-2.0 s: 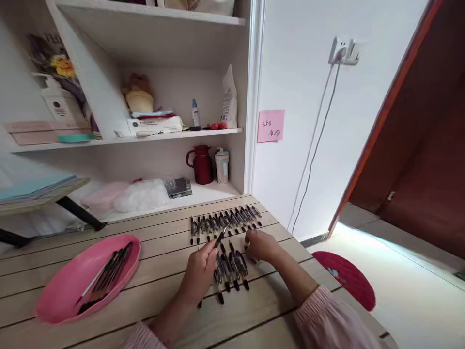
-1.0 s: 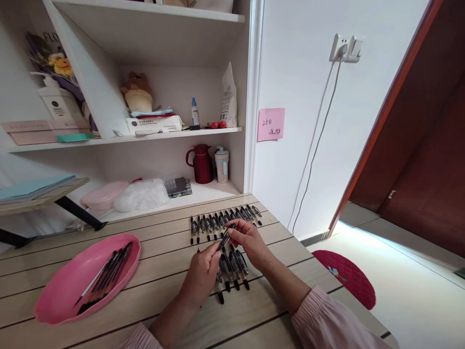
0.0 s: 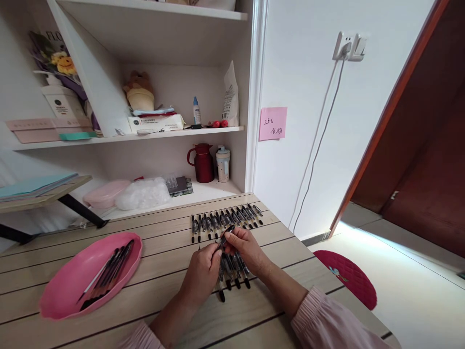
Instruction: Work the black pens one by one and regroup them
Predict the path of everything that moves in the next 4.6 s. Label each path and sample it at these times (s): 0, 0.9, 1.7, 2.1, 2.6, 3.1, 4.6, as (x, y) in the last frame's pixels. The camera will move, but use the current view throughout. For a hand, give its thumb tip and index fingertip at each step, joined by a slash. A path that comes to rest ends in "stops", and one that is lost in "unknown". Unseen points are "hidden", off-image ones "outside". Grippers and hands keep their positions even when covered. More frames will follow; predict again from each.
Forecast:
black pen with clear barrel: (221, 244) (222, 242) (222, 242) (221, 239) (140, 227) hidden hidden
clear pen cap with black clip: (228, 232) (227, 232) (227, 232) (225, 230) (148, 216) hidden hidden
clear pen cap with black clip: hidden hidden hidden hidden (243, 262) (243, 262) (251, 251)
left hand: (221, 252)/(229, 253) (222, 248)/(224, 249) (225, 249)/(224, 243) (220, 248)/(222, 244) (138, 237)/(140, 232) unknown
right hand: (226, 234)/(226, 242) (230, 231)/(226, 230) (230, 231)/(231, 229) (232, 227)/(230, 226) (243, 238)/(243, 243) (243, 239)/(244, 244) (260, 266)/(259, 262)

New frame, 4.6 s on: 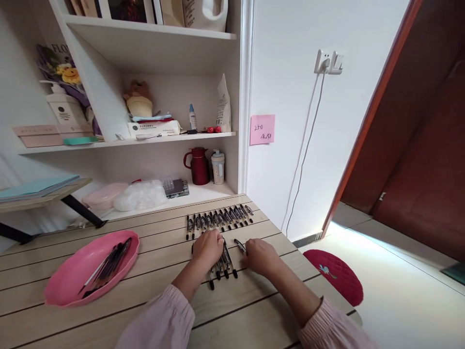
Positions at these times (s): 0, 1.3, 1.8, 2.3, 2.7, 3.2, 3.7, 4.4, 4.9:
black pen with clear barrel: (228, 256) (225, 247) (208, 265) (208, 263) (212, 260) (213, 255) stops
left hand: (222, 242)/(222, 246) (228, 226)/(226, 234) (217, 247)/(216, 248) (218, 253)/(218, 249) (218, 249)/(222, 250) stops
right hand: (248, 259)/(247, 256) (246, 228)/(247, 229) (222, 225)/(222, 221) (220, 231)/(220, 226) (220, 231)/(218, 228) (221, 230)/(220, 234) (221, 231)/(222, 236) stops

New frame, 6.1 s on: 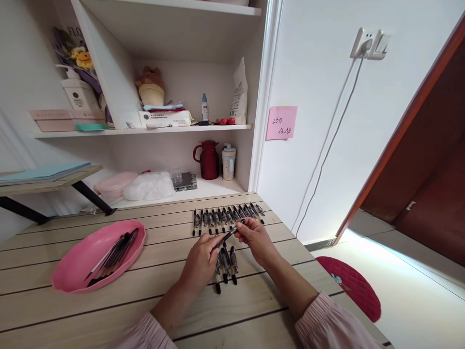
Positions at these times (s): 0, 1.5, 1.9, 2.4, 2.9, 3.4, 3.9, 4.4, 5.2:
black pen with clear barrel: (221, 242) (119, 247) hidden hidden hidden hidden hidden hidden hidden
black pen with clear barrel: (230, 266) (230, 266) (230, 266) (230, 266) (230, 259) (236, 257) (221, 248) (208, 237) (227, 251)
clear pen cap with black clip: (235, 230) (127, 237) hidden hidden hidden hidden hidden hidden hidden
left hand: (216, 250)/(227, 236) (118, 246)/(122, 249) (166, 239)/(169, 235) (228, 276)/(233, 278) (240, 280)/(232, 282) (237, 275)/(232, 278) (220, 253)/(215, 266) (206, 243)/(202, 245) (222, 269)/(226, 255)
right hand: (238, 224)/(239, 225) (233, 228)/(233, 235) (233, 234)/(235, 239) (235, 248)/(238, 248) (239, 253)/(238, 247) (245, 248)/(242, 244) (243, 257)/(242, 256) (245, 264)/(241, 265) (249, 223)/(248, 220)

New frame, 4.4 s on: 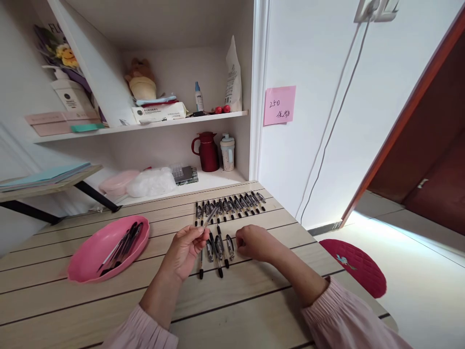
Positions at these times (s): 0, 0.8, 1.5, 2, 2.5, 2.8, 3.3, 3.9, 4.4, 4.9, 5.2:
black pen with clear barrel: (206, 226) (225, 238) (226, 242) (225, 240) (225, 238) (224, 238) (224, 238) (224, 235) stops
clear pen cap with black clip: (230, 246) (230, 246) (230, 246) (230, 246) (230, 246) (230, 246) (230, 246) (230, 246) (230, 246) (238, 213) (238, 209)
left hand: (205, 231)/(201, 234) (221, 254)/(225, 242) (226, 250)/(229, 249) (227, 244)/(229, 234) (226, 245)/(230, 234) (225, 244)/(228, 233) (225, 243)/(228, 233) (225, 242)/(227, 230) (221, 239)/(222, 227) (219, 242)/(222, 231) (220, 243)/(223, 233)
right hand: (245, 249)/(241, 250) (247, 210)/(246, 207) (240, 219)/(238, 211) (237, 220)/(234, 216) (236, 217)/(238, 224) (234, 220)/(237, 223) (235, 219)/(236, 221) (235, 217)/(236, 219) (235, 216)/(236, 221) (240, 217)/(241, 218) (245, 206)/(245, 207)

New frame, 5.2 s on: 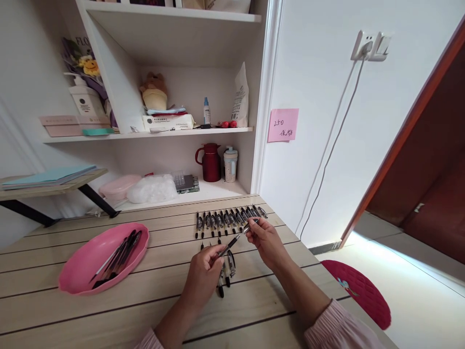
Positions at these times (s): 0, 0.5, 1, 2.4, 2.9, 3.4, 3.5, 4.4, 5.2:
black pen with clear barrel: hidden hidden hidden (223, 264) (224, 262) (222, 257) (223, 257) (207, 244) (222, 253)
clear pen cap with black clip: (250, 226) (236, 240) (235, 240) hidden hidden hidden hidden hidden hidden
right hand: (251, 221)/(249, 222) (234, 237)/(233, 240) (232, 239)/(231, 243) (233, 249)/(233, 251) (235, 278)/(230, 274) (239, 260)/(236, 260) (240, 255)/(238, 256) (243, 233)/(244, 234) (241, 231)/(237, 230)

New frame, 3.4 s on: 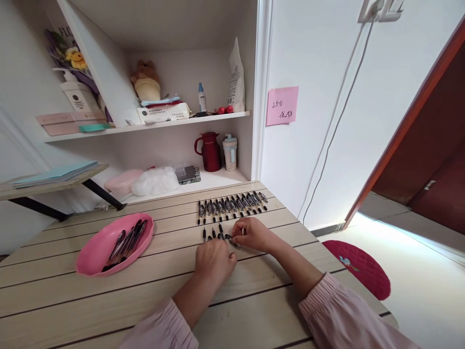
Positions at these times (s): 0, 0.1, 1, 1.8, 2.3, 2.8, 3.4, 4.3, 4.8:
black pen with clear barrel: (223, 239) (224, 239) (207, 228) (221, 235) stops
left hand: (232, 253)/(226, 255) (232, 253)/(226, 255) (210, 234)/(212, 223) (219, 239)/(218, 253) (220, 239)/(219, 253) (217, 239)/(219, 252) (218, 240)/(222, 252) (220, 240)/(221, 256) (219, 240)/(223, 251)
right hand: (238, 241)/(235, 241) (239, 237)/(237, 238) (240, 216)/(242, 217) (238, 214)/(236, 214) (237, 215)/(235, 215) (234, 220)/(233, 219) (235, 219)/(232, 217) (234, 218)/(236, 221) (234, 221)/(237, 223)

